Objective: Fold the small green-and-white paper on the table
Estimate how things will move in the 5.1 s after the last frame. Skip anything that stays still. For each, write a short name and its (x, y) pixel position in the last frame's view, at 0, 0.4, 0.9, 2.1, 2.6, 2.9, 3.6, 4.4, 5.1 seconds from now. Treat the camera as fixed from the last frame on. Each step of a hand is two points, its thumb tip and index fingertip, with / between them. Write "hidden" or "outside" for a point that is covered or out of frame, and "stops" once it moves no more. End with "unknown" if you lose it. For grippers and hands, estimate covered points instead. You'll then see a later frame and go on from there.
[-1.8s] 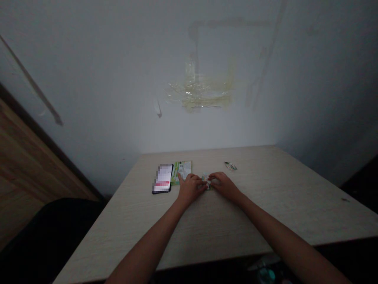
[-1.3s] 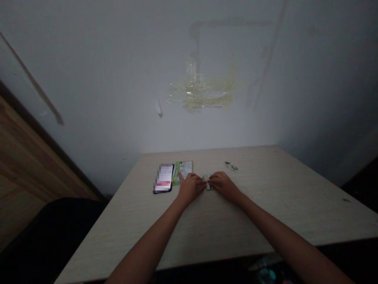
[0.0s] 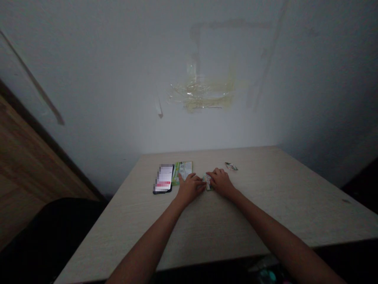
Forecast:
right hand: (210, 179)/(207, 174) (210, 180)/(209, 178) (209, 181)/(209, 177) (211, 189)/(209, 179) (213, 183)/(211, 183) (214, 182)/(210, 179) (214, 182)/(213, 183) (215, 184)/(211, 182) (207, 186)/(207, 184)

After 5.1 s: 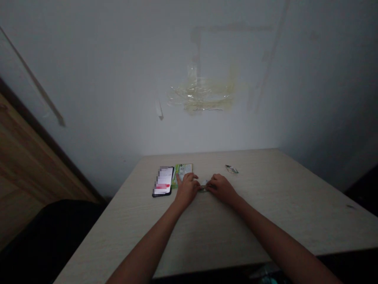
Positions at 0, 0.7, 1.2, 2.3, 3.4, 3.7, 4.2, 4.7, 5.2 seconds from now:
right hand: (207, 189)/(208, 187) (207, 186)/(207, 186) (207, 186)/(207, 186) (211, 183)/(210, 182) (211, 187)/(208, 185) (210, 188)/(208, 185) (210, 188)/(207, 186) (208, 182)/(205, 180) (207, 182)/(203, 176)

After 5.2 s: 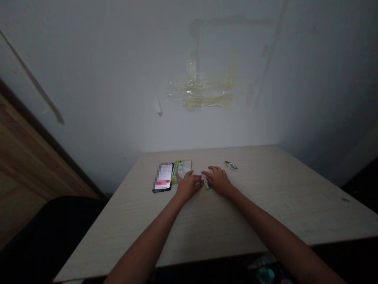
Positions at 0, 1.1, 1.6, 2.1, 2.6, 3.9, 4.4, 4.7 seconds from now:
right hand: (207, 178)/(202, 172) (209, 179)/(209, 177) stops

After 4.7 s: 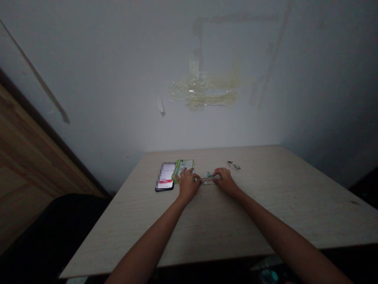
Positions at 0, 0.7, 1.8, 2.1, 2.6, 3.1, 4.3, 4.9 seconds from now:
left hand: (201, 180)/(200, 180) (200, 177)/(200, 177) (205, 184)/(204, 179) (207, 185)/(207, 180) (206, 184)/(206, 179) (207, 185)/(206, 179) (207, 186)/(206, 181) (208, 186)/(213, 179)
right hand: (214, 180)/(213, 176) (215, 174)/(215, 173) (216, 182)/(214, 183) (219, 183)/(217, 183) (217, 182)/(217, 181) (217, 180)/(215, 180) stops

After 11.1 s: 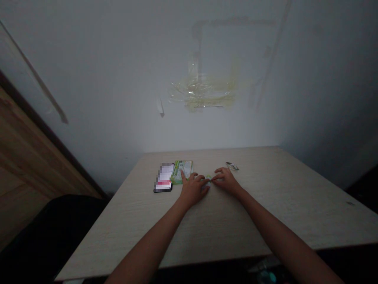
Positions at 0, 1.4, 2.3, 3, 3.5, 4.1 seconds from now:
left hand: (209, 187)/(211, 181) (205, 186)/(205, 178) (202, 185)/(203, 182) (200, 183)/(202, 181) stops

